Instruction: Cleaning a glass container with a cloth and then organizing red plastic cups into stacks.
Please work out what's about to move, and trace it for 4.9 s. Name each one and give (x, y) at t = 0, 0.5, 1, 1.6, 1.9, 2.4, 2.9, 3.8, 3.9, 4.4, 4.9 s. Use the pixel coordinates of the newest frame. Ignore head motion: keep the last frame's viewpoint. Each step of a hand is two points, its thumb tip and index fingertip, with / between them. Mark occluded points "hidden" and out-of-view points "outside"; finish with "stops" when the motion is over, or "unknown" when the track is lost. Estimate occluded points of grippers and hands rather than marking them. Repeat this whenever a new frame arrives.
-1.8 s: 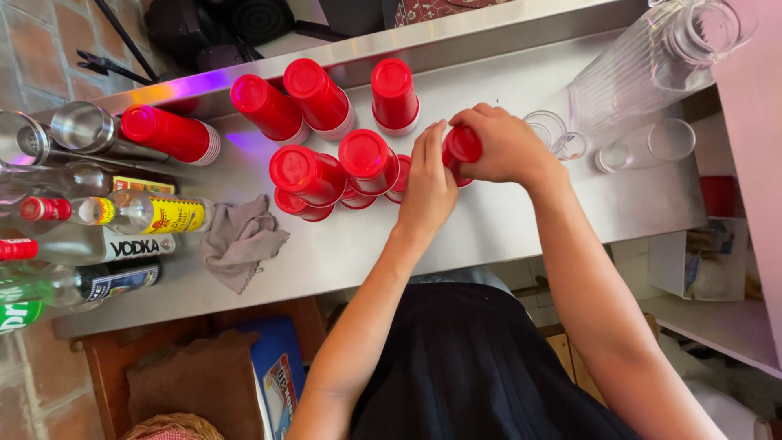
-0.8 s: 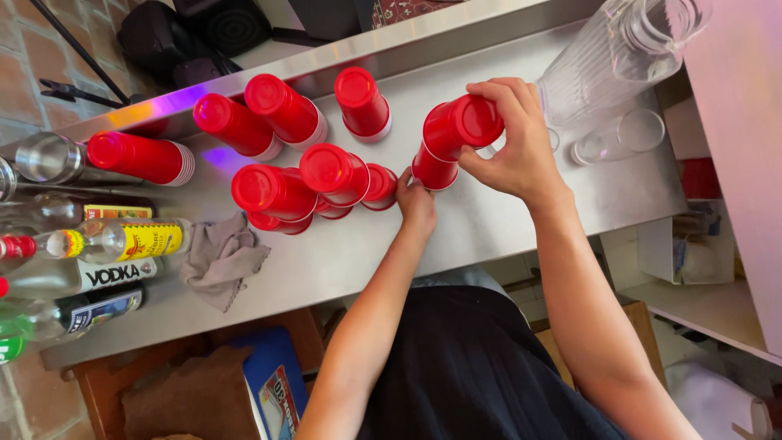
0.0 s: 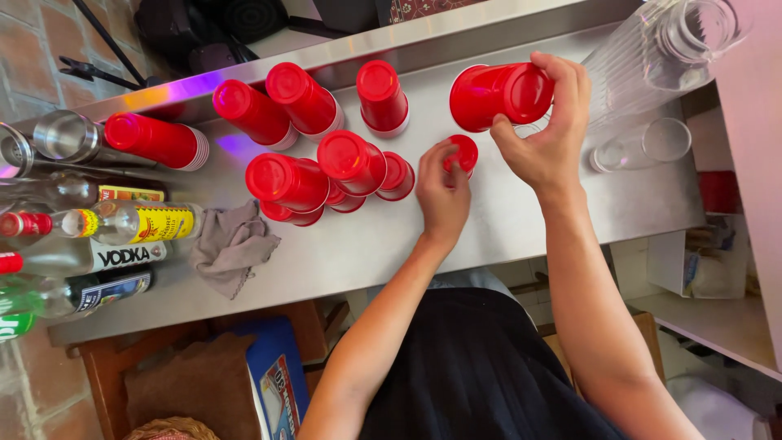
red plastic cup: (501, 97) (509, 99) (473, 107) (425, 142) (414, 147) (426, 151) stops
red plastic cup: (458, 156) (437, 159) (440, 161) (438, 175) stops
stack of red plastic cups: (254, 114) (254, 114) (254, 114) (254, 114) (254, 114) (254, 114) (254, 114) (224, 131) (224, 141) (253, 172) (256, 175)
left hand: (457, 164)/(455, 145) (463, 164)/(466, 145) (436, 187)/(441, 175) (395, 204)/(397, 197) (374, 200)/(370, 185) (248, 204)/(240, 198) (171, 212)/(144, 191) (242, 138)/(219, 117) (238, 147)/(214, 131) (255, 168)/(223, 150) (262, 170)/(225, 152)
right hand: (506, 117)/(534, 66) (515, 117)/(544, 70) (487, 124)/(502, 68) (418, 165)/(400, 110) (386, 172)/(380, 115) (281, 202)/(261, 164) (206, 165)/(176, 138) (159, 133)/(152, 101) (156, 142)/(158, 113) (191, 178)/(180, 137) (189, 177)/(176, 140)

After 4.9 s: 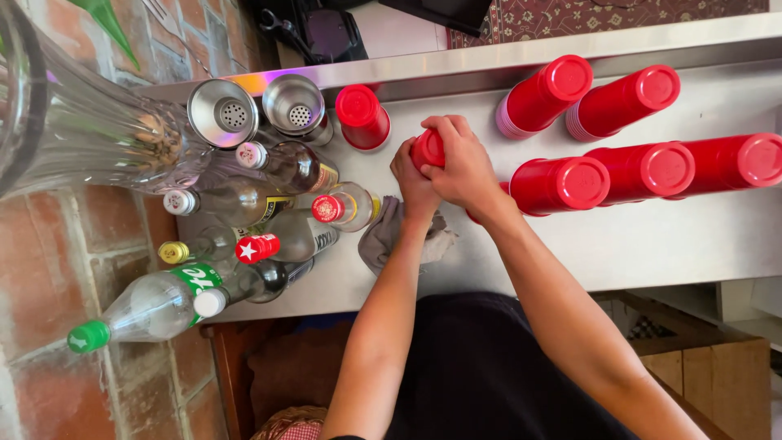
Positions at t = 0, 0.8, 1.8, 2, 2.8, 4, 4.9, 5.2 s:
red plastic cup: (429, 150) (431, 153) (434, 143) (435, 141) (497, 213) (717, 165) (687, 169) (687, 169)
stack of red plastic cups: (423, 167) (424, 166) (421, 168) (421, 170) hidden (451, 168) stops
left hand: (450, 165)/(413, 139) (444, 167)/(414, 144) (442, 168)/(410, 139) (446, 163)/(432, 139) (500, 238)/(451, 206) (653, 242)/(633, 173) (572, 254)/(562, 232) (468, 234)/(446, 214)
right hand: (425, 169)/(427, 125) (420, 172)/(437, 127) (410, 164)/(455, 108) (408, 157)/(451, 113) (478, 259)/(550, 188) (714, 205)/outside (686, 306)/(719, 306) (490, 254)/(505, 216)

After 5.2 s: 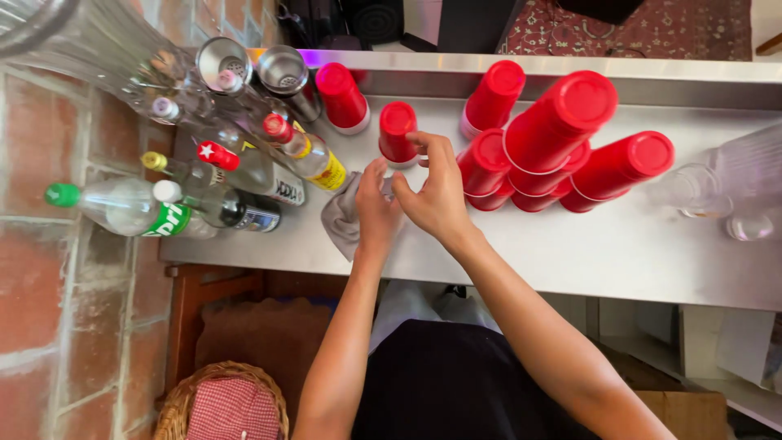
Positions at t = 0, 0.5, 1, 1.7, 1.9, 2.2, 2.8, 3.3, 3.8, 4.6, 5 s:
red plastic cup: hidden (393, 125) (395, 135) (393, 127) (397, 127) (408, 143) (532, 240) (708, 217) (642, 129) (626, 123) (629, 119)
stack of red plastic cups: (398, 133) (383, 137) (383, 144) hidden hidden hidden (397, 133) stops
left hand: (402, 181)/(383, 159) (390, 142)/(359, 119) (398, 149)/(377, 126) (405, 151)/(386, 127) (408, 149)/(375, 120) (420, 159)/(405, 132) (493, 227)/(486, 210) (593, 222)/(586, 215) (599, 202)/(595, 197) (611, 197)/(605, 195) (615, 202)/(611, 198)
right hand: (398, 175)/(409, 139) (363, 134)/(402, 91) (369, 133)/(393, 105) (359, 131)/(383, 92) (361, 131)/(400, 93) (376, 153)/(419, 106) (514, 278)/(595, 209) (726, 234)/outside (667, 139)/(743, 78) (650, 142)/(709, 69) (656, 137)/(707, 50)

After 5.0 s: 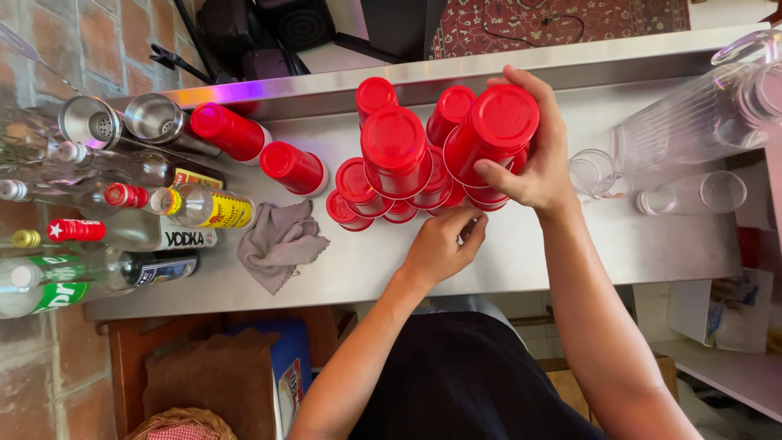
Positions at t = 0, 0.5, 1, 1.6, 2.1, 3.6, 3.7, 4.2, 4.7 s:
red plastic cup: (495, 183) (495, 183) (513, 171) (511, 171) (495, 180) stops
red plastic cup: (491, 136) (484, 149) stops
left hand: (484, 223)/(482, 219) (484, 225)/(481, 224) (489, 229)/(486, 228) (488, 230)/(484, 231) (487, 231)/(483, 231) (259, 272)/(248, 255) (265, 257)/(252, 241) (314, 196)/(268, 170) (312, 176)/(279, 160)
right hand: (481, 169)/(518, 74) (584, 133)/(550, 64) (568, 131)/(510, 116) (553, 131)/(509, 120) (563, 138)/(523, 115) (284, 276)/(278, 265) (277, 256)/(272, 241) (270, 167)/(283, 118) (257, 169)/(286, 127)

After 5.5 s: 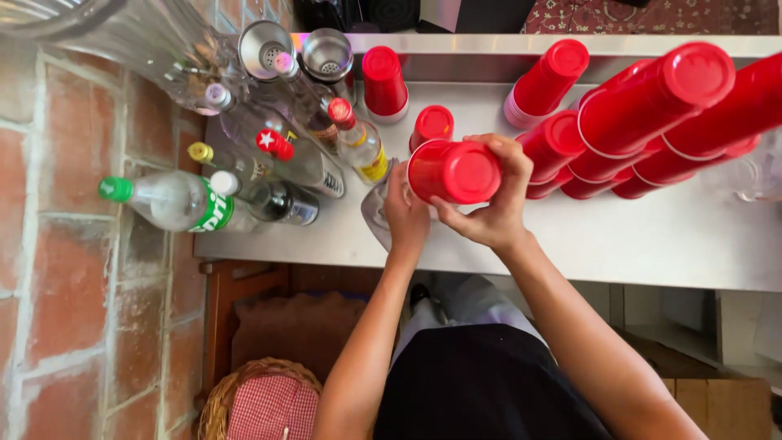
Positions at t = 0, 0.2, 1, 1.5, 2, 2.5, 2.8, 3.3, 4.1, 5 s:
red plastic cup: (453, 172) (476, 204) (689, 253) outside outside outside outside (678, 88) (501, 176) (524, 175)
left hand: (416, 180)/(408, 159) (414, 204)/(422, 177) (681, 301)/(639, 220) (663, 198)/(657, 181) (631, 132)/(630, 125) (606, 110)/(605, 107) (584, 117)/(582, 114) (532, 131)/(529, 130) (460, 161)/(462, 149) (673, 143)/(672, 125)
right hand: (433, 196)/(493, 142) (463, 236)/(529, 175) (699, 310)/(771, 201) outside outside outside (778, 89)/outside (655, 128)/(764, 23) (494, 197)/(520, 145) (778, 125)/outside

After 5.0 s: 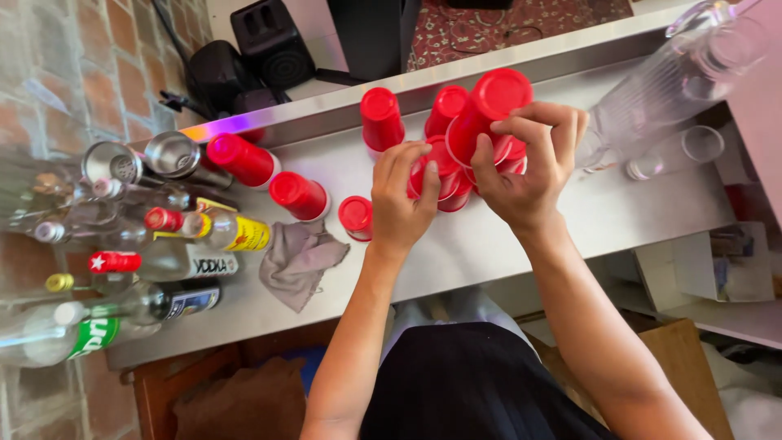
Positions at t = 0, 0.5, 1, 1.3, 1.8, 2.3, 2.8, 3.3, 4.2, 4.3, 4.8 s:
red plastic cup: (508, 153) (508, 153) (508, 153) (508, 153) (500, 146) (456, 178) (504, 160) (404, 160) (327, 148) stops
red plastic cup: (487, 116) (498, 117) (406, 186) (412, 198) (394, 195) (394, 195) (394, 195) (394, 195) (344, 188) (355, 200) (375, 209)
red plastic cup: (500, 188) (500, 188) (500, 188) (500, 188) (500, 188) (500, 188) (493, 169) hidden hidden hidden hidden
left hand: (432, 164)/(426, 149) (439, 147)/(435, 136) (364, 173)/(362, 166) (394, 176)/(390, 166) (457, 150)/(455, 141) (448, 147)/(444, 138) (477, 134)/(476, 128) (357, 178)/(356, 170) (321, 188)/(347, 178) (326, 197)/(351, 193) (346, 204)/(366, 189)
right hand: (488, 134)/(500, 127) (485, 125)/(519, 52) (399, 193)/(403, 152) (403, 218)/(405, 186) (490, 159)/(522, 98) (445, 201)/(452, 153) (494, 175)/(513, 126) (397, 182)/(407, 115) (334, 209)/(344, 156) (337, 219)/(349, 167) (369, 233)/(378, 187)

